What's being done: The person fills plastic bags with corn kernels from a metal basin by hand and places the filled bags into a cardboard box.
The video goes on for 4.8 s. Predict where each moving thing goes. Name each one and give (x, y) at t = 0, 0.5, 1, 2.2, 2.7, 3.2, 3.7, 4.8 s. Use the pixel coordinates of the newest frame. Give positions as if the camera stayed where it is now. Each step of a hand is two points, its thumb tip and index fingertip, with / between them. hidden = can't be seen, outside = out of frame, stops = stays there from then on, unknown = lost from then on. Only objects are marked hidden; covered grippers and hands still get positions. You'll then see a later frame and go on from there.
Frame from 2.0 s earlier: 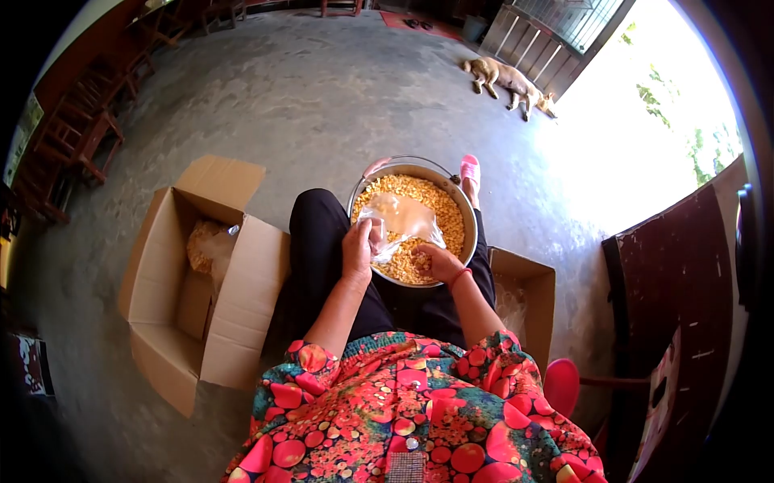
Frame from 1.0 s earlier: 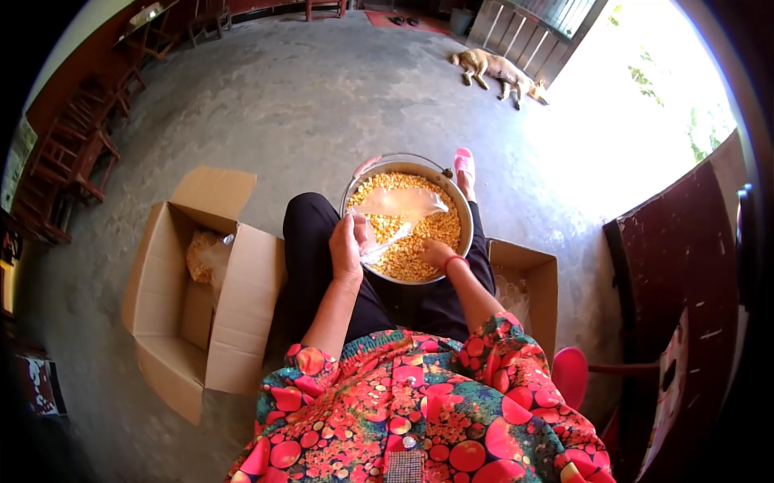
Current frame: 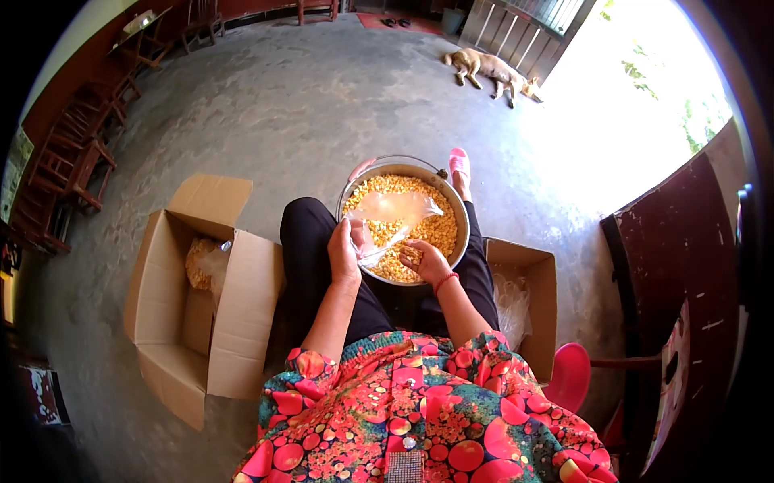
right hand: (414, 242)/(408, 242) (397, 218)/(393, 218) (399, 265)/(409, 252) (416, 239)/(410, 239) (408, 233)/(403, 238) (398, 270)/(399, 257) (400, 257)/(400, 260) (409, 236)/(404, 241)

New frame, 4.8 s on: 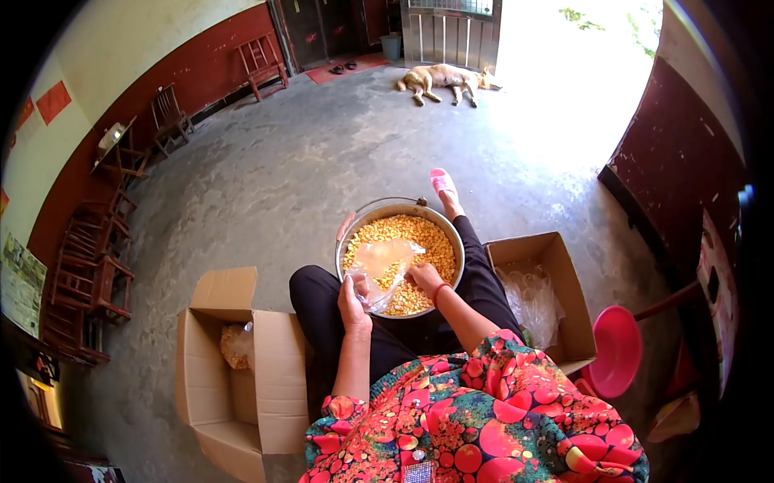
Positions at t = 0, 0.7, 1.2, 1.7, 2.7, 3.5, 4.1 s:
right hand: (406, 271)/(404, 276) (395, 306)/(395, 298) (409, 281)/(406, 281) (391, 259)/(386, 257) (399, 313)/(401, 306) (412, 275)/(408, 272) (412, 263)/(423, 252)

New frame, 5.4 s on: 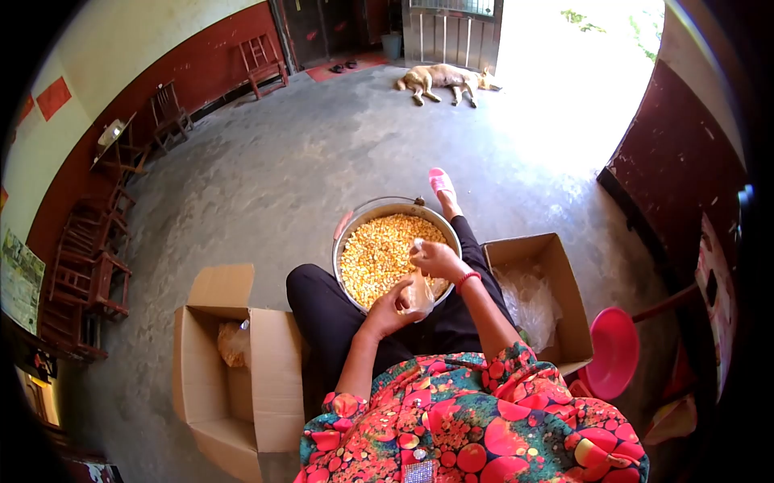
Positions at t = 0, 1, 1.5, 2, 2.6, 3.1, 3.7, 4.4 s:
clear plastic bag of corn kernels: (416, 290) (420, 291) (416, 280) (411, 292) (402, 288) (404, 316) (407, 277) (410, 298)
left hand: (421, 314)/(407, 281) (424, 319)/(419, 322) (408, 293)/(416, 299) (394, 296)/(387, 282) (418, 311)/(395, 274) (415, 297)/(408, 279) (403, 289)/(403, 282) (410, 300)/(408, 278)
right hand: (414, 261)/(414, 253) (421, 284)/(425, 291) (401, 272)/(393, 261) (415, 279)/(423, 277) (394, 309)/(407, 300) (371, 327)/(382, 317) (421, 303)/(410, 271) (395, 300)/(388, 289)

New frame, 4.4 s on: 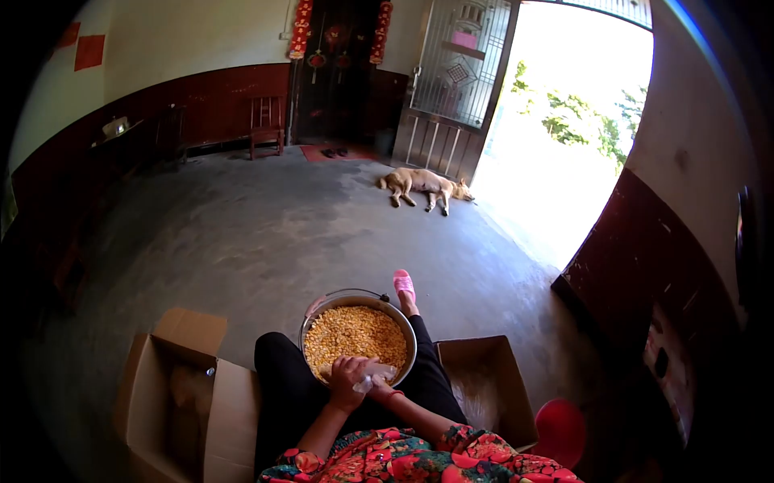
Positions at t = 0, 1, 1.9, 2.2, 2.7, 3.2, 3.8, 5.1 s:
clear plastic bag of corn kernels: (370, 378) (338, 390) (342, 374) (219, 359) (188, 417) (194, 416) (195, 405) hidden
left hand: (372, 378)/(373, 359) (366, 395)/(371, 375) (333, 354)/(350, 357) (194, 332)/(216, 333) (182, 403)/(184, 405) (211, 421)/(211, 418) (217, 424)/(218, 417) (387, 387)/(380, 387)
right hand: (354, 379)/(349, 368) (347, 387)/(342, 375) (393, 365)/(390, 371) (393, 367)/(391, 370) (393, 369)/(390, 371) (393, 369)/(389, 370) (396, 369)/(391, 371) (481, 434)/(483, 429)

